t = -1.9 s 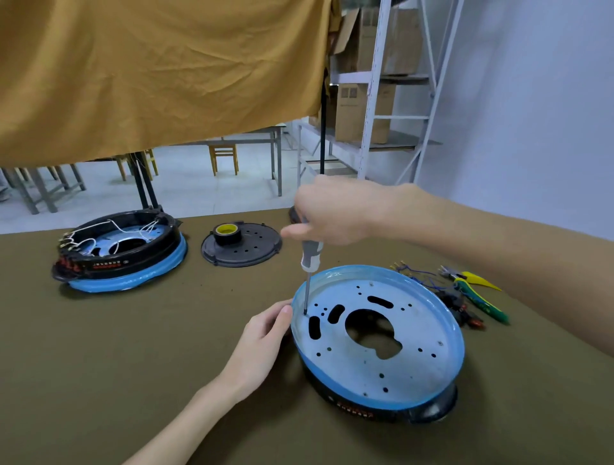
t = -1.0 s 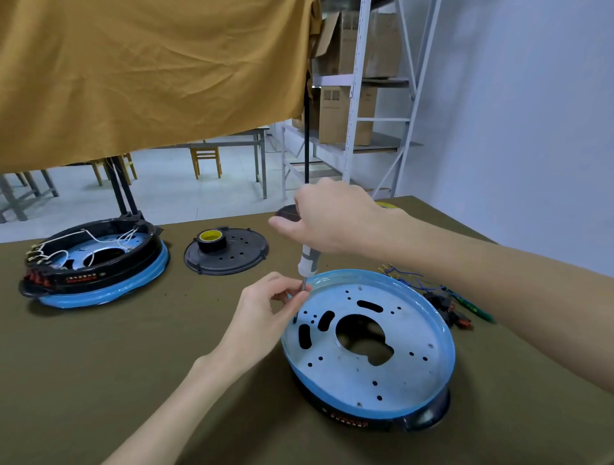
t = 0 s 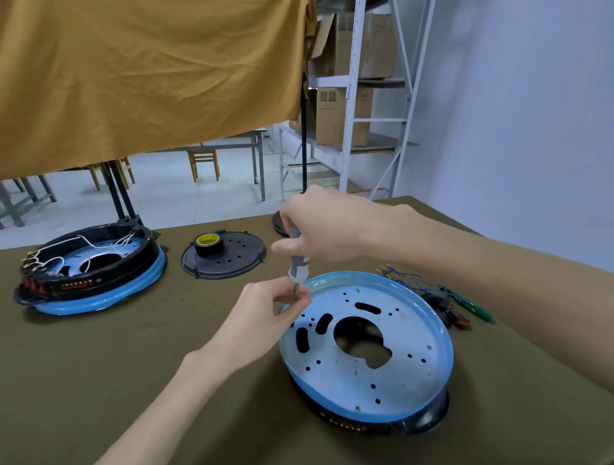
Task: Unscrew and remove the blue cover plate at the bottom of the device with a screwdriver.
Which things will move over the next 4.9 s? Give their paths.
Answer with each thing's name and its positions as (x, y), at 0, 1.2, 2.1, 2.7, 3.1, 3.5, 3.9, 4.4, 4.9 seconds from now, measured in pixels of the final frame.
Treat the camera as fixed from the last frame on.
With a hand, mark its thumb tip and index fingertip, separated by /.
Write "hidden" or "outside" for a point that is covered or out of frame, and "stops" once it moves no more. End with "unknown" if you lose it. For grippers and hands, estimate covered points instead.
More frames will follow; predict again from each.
left hand: (303, 298)/(307, 298) (296, 292)/(300, 297) (298, 299)/(295, 308) (286, 318)/(297, 320) (283, 320)/(292, 324) (295, 315)/(289, 323) (294, 316)/(288, 325) (296, 315)/(289, 323) (294, 315)/(287, 320)
right hand: (272, 243)/(301, 237) (277, 232)/(282, 222) (282, 217)/(286, 238) (295, 203)/(273, 241) (283, 210)/(280, 244) (283, 209)/(285, 233) (275, 216)/(308, 228) (284, 242)/(307, 239) (270, 259)/(281, 240)

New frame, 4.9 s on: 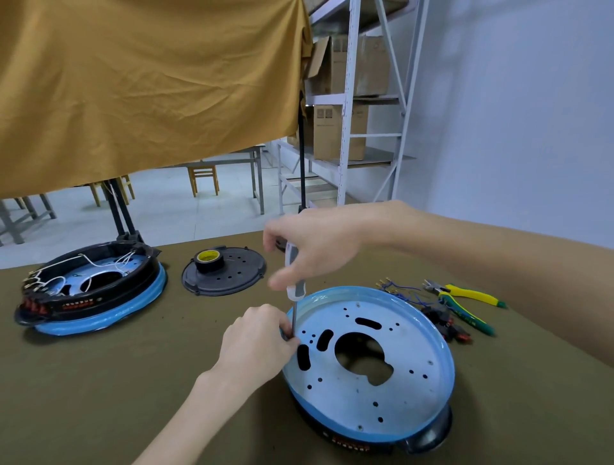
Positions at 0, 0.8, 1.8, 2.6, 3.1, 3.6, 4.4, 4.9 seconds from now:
grey and white screwdriver: (296, 284) (305, 283) (300, 284) (366, 269) (410, 296) (446, 354) hidden hidden
round black device with blue cover plate: (368, 367) (368, 367) (368, 367) (368, 367) (363, 366) (362, 367) (294, 324) (361, 319)
left hand: (295, 332)/(288, 337) (298, 331)/(291, 336) (296, 331)/(289, 337) (291, 329)/(288, 337) (293, 333)/(295, 319) (287, 337)/(302, 349) (256, 276)/(258, 246) (401, 328)/(389, 277)
right hand: (271, 277)/(281, 257) (275, 258)/(318, 252) (278, 275)/(294, 261) (375, 247)/(377, 258) (411, 298)/(418, 298) (419, 293)/(410, 304) (360, 288)/(352, 280) (407, 296)/(373, 286)

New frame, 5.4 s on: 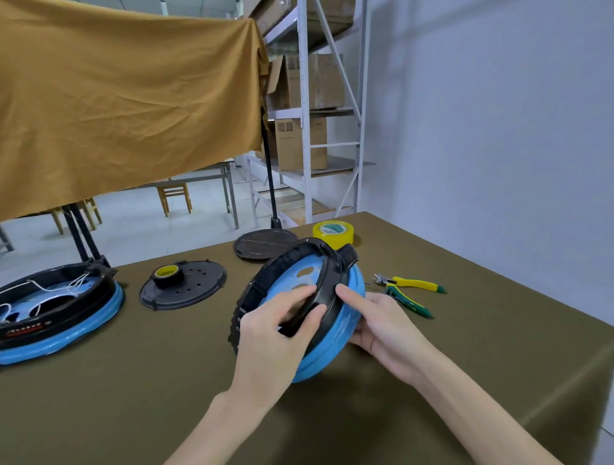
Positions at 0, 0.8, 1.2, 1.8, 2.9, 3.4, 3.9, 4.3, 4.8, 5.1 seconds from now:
round black device with blue cover plate: (298, 310) (298, 327) (299, 339) (307, 368) (307, 369) (304, 373) (315, 358) stops
left hand: (319, 308)/(311, 283) (246, 272)/(263, 280) (244, 282)/(253, 298) (252, 334)/(262, 340) (254, 340)/(256, 349) (238, 304)/(260, 337) (250, 326)/(262, 346) (248, 334)/(258, 355) stops
right hand: (336, 284)/(319, 294) (263, 268)/(261, 269) (265, 274)/(260, 277) (258, 308)/(271, 313) (256, 307)/(265, 313) (259, 315)/(253, 321) (248, 322)/(262, 320) (242, 329)/(255, 332) (249, 329)/(248, 334) (250, 326)/(252, 332)

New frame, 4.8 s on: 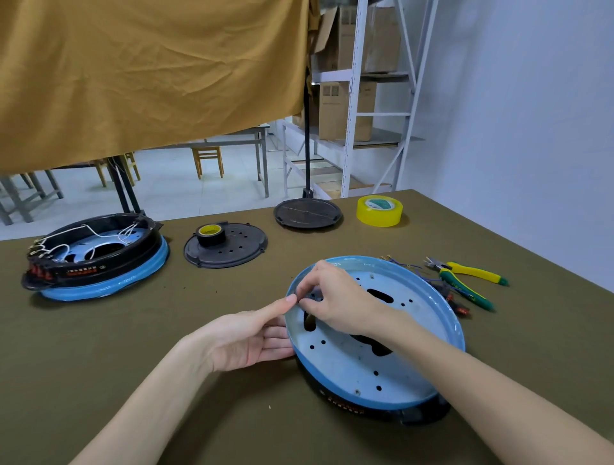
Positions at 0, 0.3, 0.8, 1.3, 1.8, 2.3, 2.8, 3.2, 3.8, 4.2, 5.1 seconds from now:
round black device with blue cover plate: (375, 339) (376, 338) (376, 338) (374, 337) (373, 336) (378, 329) (388, 319) (401, 295) (391, 310) (381, 330) (380, 330)
long thin metal screw: hidden hidden hidden hidden hidden hidden hidden (328, 332) hidden hidden (392, 278)
left hand: (302, 304)/(307, 326) (304, 300)/(307, 322) (303, 298)/(306, 323) (301, 296)/(305, 322) (302, 294)/(304, 321) (307, 278)/(312, 311) (300, 304)/(307, 302) (321, 315)/(320, 320) (300, 325)/(299, 325) (305, 287)/(310, 288) (337, 279)/(341, 285)
right hand: (299, 298)/(297, 303) (300, 295)/(302, 302) (299, 295)/(299, 289) (304, 276)/(300, 282) (315, 291)/(311, 288) (295, 313)/(314, 315) (326, 312)/(326, 303) (351, 262)/(355, 272) (333, 298)/(335, 296) (304, 319)/(316, 312) (388, 274)/(386, 274)

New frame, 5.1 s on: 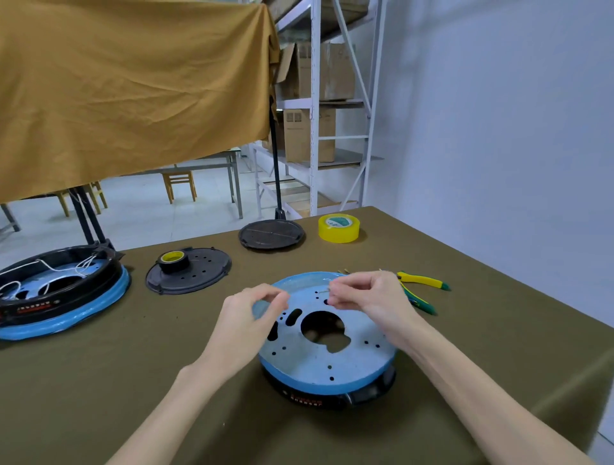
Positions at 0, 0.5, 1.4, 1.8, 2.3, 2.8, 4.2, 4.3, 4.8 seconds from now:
grey and white screwdriver: hidden hidden (392, 322) (392, 322) (392, 322) (373, 302) (242, 265) stops
round black device with blue cover plate: (328, 338) (328, 338) (328, 338) (326, 339) (300, 338) (295, 336) (301, 359) stops
long thin metal screw: (325, 290) (412, 329) (410, 338) stops
left hand: (286, 296)/(291, 301) (256, 312)/(279, 312) (252, 318)/(260, 307) (253, 321)/(271, 320) (232, 324)/(250, 322) (242, 332)/(228, 320) (246, 296)/(266, 306) stops
right hand: (332, 288)/(330, 288) (420, 333)/(414, 332) (444, 321)/(433, 314) (287, 388)/(290, 346) (284, 315)/(283, 302) (373, 303)/(371, 292) (240, 216)/(234, 218) (240, 216)/(232, 217) (232, 228)/(235, 226)

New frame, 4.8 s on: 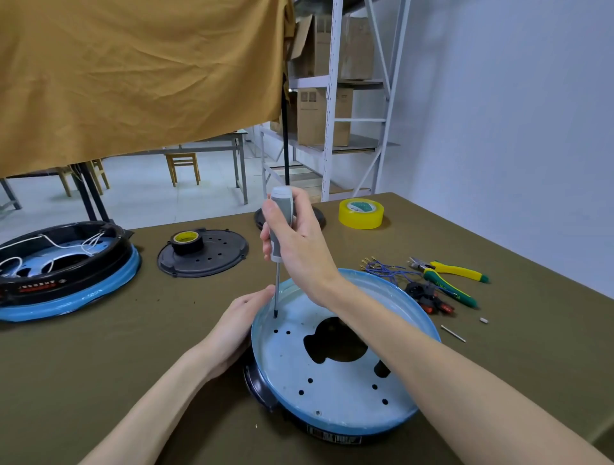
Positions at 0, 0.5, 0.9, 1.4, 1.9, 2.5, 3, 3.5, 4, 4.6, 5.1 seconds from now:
grey and white screwdriver: (278, 249) (281, 251) (268, 250) (272, 252) (273, 252) (275, 251) (273, 251) (270, 251) (272, 249) (285, 249) (299, 251)
left hand: (278, 284)/(300, 295) (274, 289)/(290, 284) (278, 291)/(278, 291) (281, 285)/(280, 289) (282, 284)/(288, 279) (277, 281)/(288, 275) (283, 281)/(277, 282) (284, 280)/(272, 286) (285, 288)/(287, 288) (290, 290)/(280, 296) (267, 313)/(257, 328)
right hand: (267, 202)/(268, 200) (249, 190)/(275, 234) (263, 196)/(255, 226) (255, 205)/(262, 217) (265, 195)/(262, 217) (277, 186)/(258, 216) (257, 200)/(258, 211) (256, 205)/(262, 215) (278, 196)/(264, 214) (267, 202)/(277, 206) (294, 231)/(310, 226)

